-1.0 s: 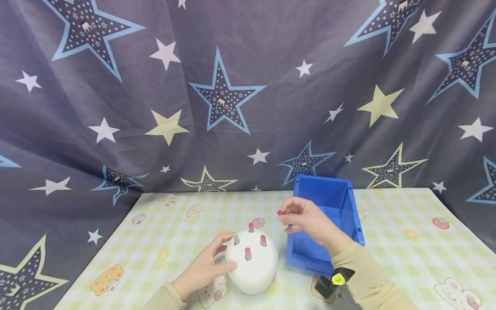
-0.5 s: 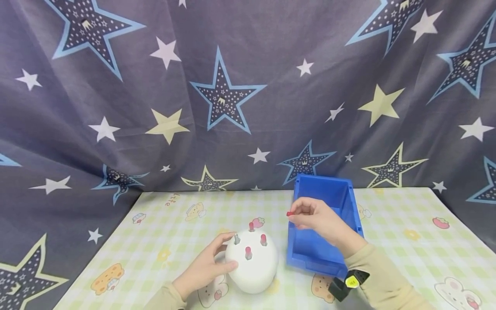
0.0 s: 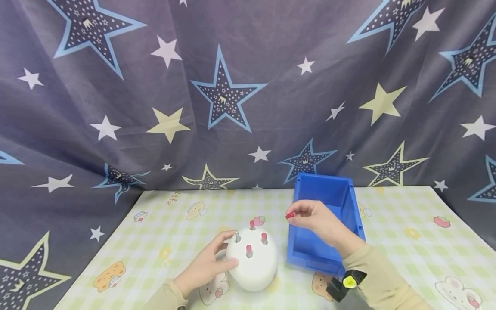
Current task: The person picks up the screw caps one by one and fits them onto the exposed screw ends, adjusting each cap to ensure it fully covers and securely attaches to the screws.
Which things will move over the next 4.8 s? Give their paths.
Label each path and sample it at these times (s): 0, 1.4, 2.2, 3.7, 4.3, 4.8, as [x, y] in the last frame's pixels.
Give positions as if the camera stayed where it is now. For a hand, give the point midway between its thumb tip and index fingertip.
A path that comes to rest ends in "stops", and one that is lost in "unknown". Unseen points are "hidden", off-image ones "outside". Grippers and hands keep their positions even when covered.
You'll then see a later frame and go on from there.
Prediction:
small red screw cap: [290, 215] [250, 221] [240, 229] [238, 231] stops
right hand: [280, 218] [243, 223] [235, 230] [232, 232] stops

